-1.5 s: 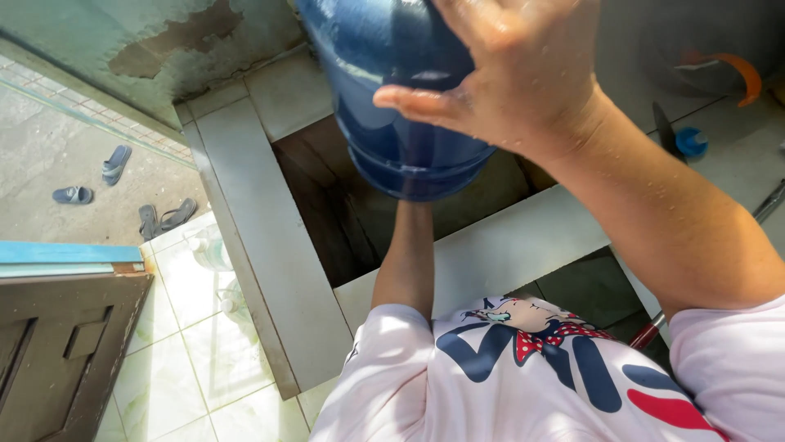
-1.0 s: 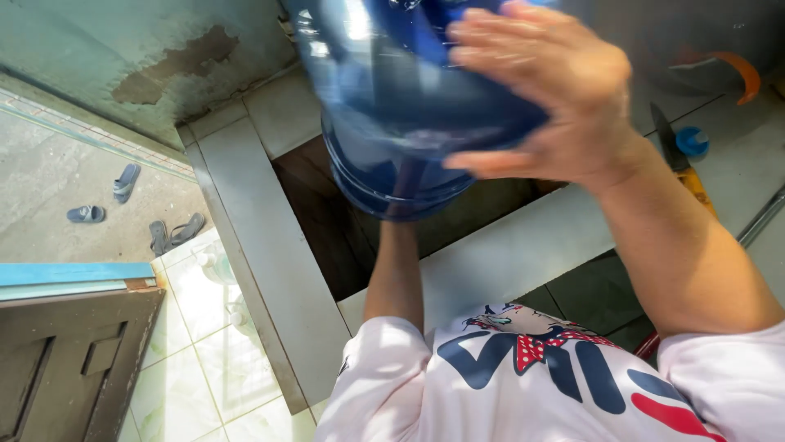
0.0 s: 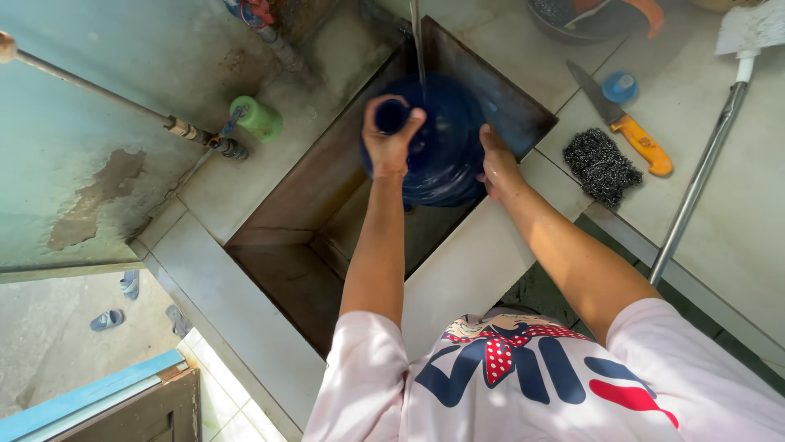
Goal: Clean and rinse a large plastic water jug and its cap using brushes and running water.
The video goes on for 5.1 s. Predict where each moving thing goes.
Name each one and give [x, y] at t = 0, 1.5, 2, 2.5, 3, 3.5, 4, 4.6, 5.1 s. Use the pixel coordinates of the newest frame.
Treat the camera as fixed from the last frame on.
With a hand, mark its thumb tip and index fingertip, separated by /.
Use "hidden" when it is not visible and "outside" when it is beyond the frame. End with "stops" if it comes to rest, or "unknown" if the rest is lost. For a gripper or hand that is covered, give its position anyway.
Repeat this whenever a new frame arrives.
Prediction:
large blue plastic water jug: [429, 141] [438, 152] [416, 141] [406, 143] [409, 156] [413, 158] [413, 146] [411, 149] [407, 155]
orange scrub brush: [632, 5] [632, 5] outside [441, 101] [397, 93] [398, 92] [409, 89] [425, 135] [428, 108]
left hand: [414, 110]/[393, 101] [450, 129]/[431, 109] [401, 117]/[380, 99] [383, 122]/[361, 119] [396, 132]/[377, 126] [396, 134]/[375, 126] [396, 143]/[375, 126] [401, 146]/[378, 132] [377, 145]/[358, 146]
right hand: [486, 123]/[485, 123] [579, 106]/[585, 93] [606, 20]/outside [451, 116]/[453, 105] [408, 121]/[408, 110] [410, 113]/[409, 101] [423, 117]/[419, 105] [439, 151]/[432, 138] [438, 132]/[436, 120]

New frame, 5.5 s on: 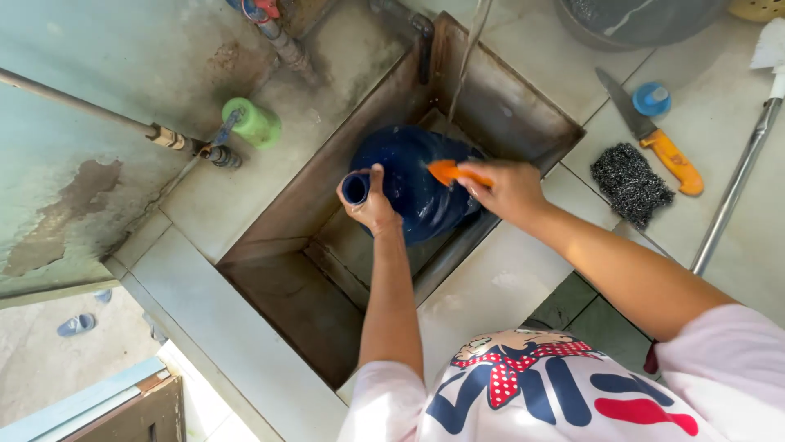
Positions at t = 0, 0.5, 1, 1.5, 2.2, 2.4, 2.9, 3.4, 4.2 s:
large blue plastic water jug: [415, 184] [430, 184] [430, 169] [429, 182] [419, 186] [425, 185] [427, 194] [422, 187] [429, 200]
orange scrub brush: [451, 173] [446, 174] [439, 184] [424, 127] [463, 181] [443, 128] [425, 146] [460, 182] [441, 144]
left hand: [372, 174]/[353, 180] [414, 165]/[390, 164] [415, 154]/[384, 153] [420, 194]/[404, 166] [371, 171]/[348, 176] [398, 175]/[374, 164] [427, 188]/[409, 168] [412, 166]/[392, 150] [425, 210]/[409, 185]
right hand: [460, 178]/[460, 163] [454, 179]/[450, 165] [445, 188]/[448, 175] [438, 141]/[440, 129] [472, 176]/[474, 164] [451, 132]/[455, 122] [436, 154]/[440, 142] [471, 184]/[475, 168] [452, 152]/[456, 140]

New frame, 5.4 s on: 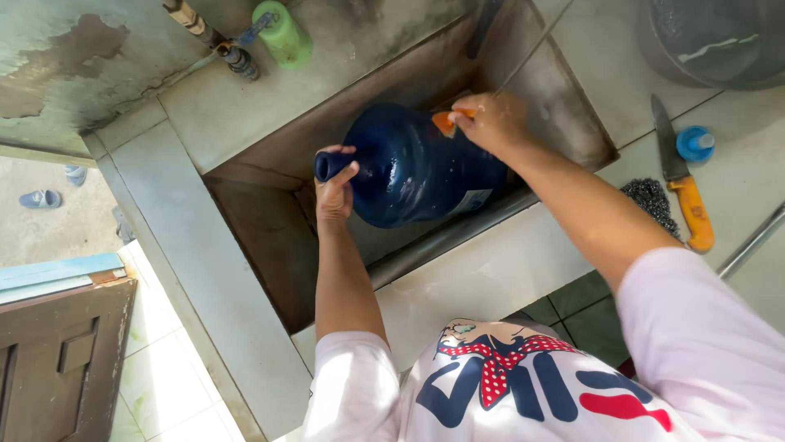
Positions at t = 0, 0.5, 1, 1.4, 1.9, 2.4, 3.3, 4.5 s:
large blue plastic water jug: [421, 166] [407, 165] [403, 164] [402, 172] [395, 172] [403, 173] [405, 171] [407, 163]
orange scrub brush: [450, 120] [387, 114] [384, 112] [387, 107] [405, 116] [373, 123] [385, 109] [442, 151]
left hand: [360, 162]/[339, 147] [313, 170]/[313, 176] [314, 170]/[310, 168] [316, 176]/[307, 169] [306, 177]/[307, 181] [308, 173]/[308, 177] [318, 178]/[311, 175] [312, 169]/[321, 186]
right hand: [449, 125]/[452, 114] [397, 121]/[402, 114] [393, 120]/[398, 112] [391, 111]/[397, 106] [409, 117]/[416, 112] [381, 125]/[386, 118] [390, 115]/[395, 105] [444, 147]/[446, 135]

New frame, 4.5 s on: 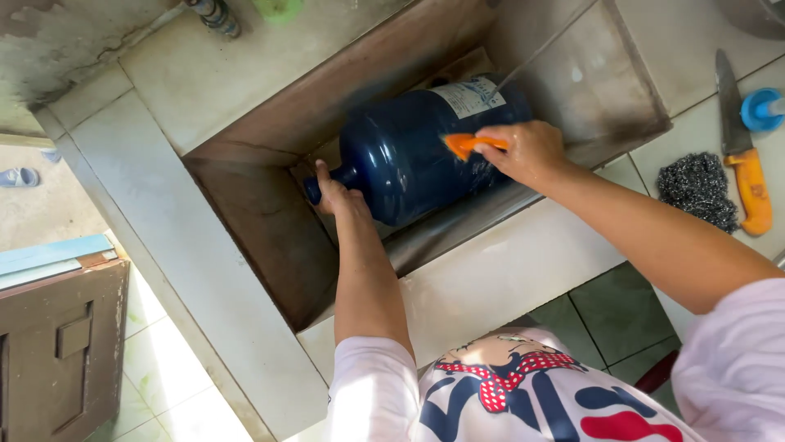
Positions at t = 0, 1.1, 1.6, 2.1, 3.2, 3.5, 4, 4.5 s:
large blue plastic water jug: [423, 150] [430, 156] [430, 162] stops
orange scrub brush: [469, 145] [463, 169] [429, 154] [469, 158] [450, 145] [435, 130] [421, 125] [392, 139]
left hand: [318, 160]/[328, 175] [324, 162]/[332, 170] [323, 168]/[330, 182] [322, 181]/[331, 192] [315, 182]/[320, 188] [318, 178]/[318, 183] [324, 178]/[321, 181] [328, 176]/[321, 178]
right hand: [471, 141]/[474, 126] [465, 166]/[468, 151] [436, 156]/[439, 141] [474, 154]/[476, 141] [458, 140]/[463, 130] [446, 131]/[449, 122] [429, 126]/[435, 115] [404, 156]/[400, 138]

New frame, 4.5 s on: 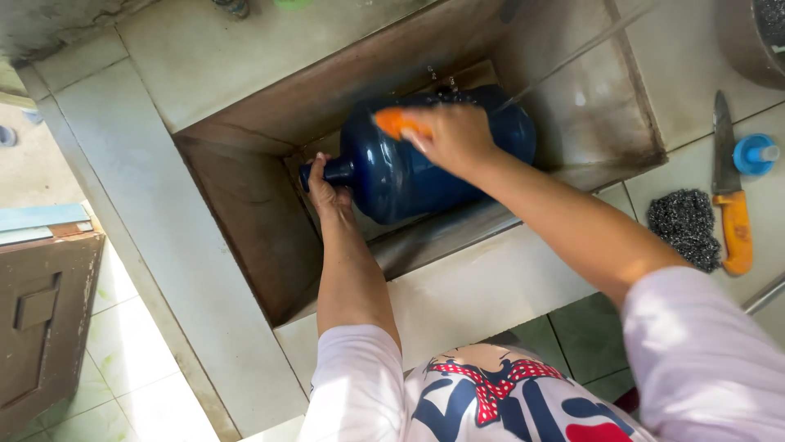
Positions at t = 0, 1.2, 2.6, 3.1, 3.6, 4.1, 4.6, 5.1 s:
large blue plastic water jug: [423, 156] [425, 162] [397, 183] [401, 179] stops
orange scrub brush: [399, 123] [463, 137] [495, 151] [485, 137] [488, 130] [488, 139] [454, 175] [502, 160]
left hand: [323, 156]/[316, 157] [317, 158]/[320, 161] [262, 193]/[269, 196] [273, 188]/[285, 189] [281, 195]/[289, 196] [282, 189]/[289, 192] [289, 185]/[298, 191] [290, 188]/[299, 194]
right hand: [409, 141]/[407, 122] [469, 141]/[470, 124] [500, 152]/[500, 138] [492, 143]/[493, 128] [486, 137]/[487, 126] [489, 142]/[497, 130] [460, 177]/[456, 161] [509, 162]/[501, 145]

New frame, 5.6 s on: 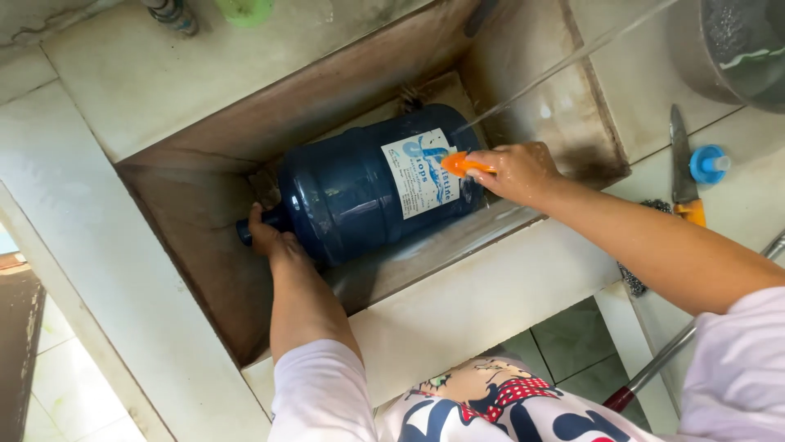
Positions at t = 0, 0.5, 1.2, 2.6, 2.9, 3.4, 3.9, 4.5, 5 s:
large blue plastic water jug: [378, 184] [376, 188] [375, 188] [375, 179] [380, 188] [369, 180] [368, 172] [377, 144] [484, 134]
orange scrub brush: [462, 165] [468, 177] [434, 133] [455, 125] [456, 134] [471, 147] [472, 91] [493, 72] [463, 118]
left hand: [256, 205]/[265, 208] [249, 209]/[266, 217] [251, 198]/[264, 202] [241, 198]/[250, 202] [244, 211]/[253, 213] [234, 203]/[245, 201] [216, 200]/[242, 213] [253, 198]/[286, 185] [368, 123]/[369, 95]
right hand: [471, 170]/[463, 153] [472, 181]/[465, 165] [440, 148]/[438, 133] [465, 136]/[467, 118] [461, 144]/[461, 127] [475, 139]/[479, 127] [478, 86]/[485, 89] [484, 110]/[481, 101] [465, 181]/[451, 160]

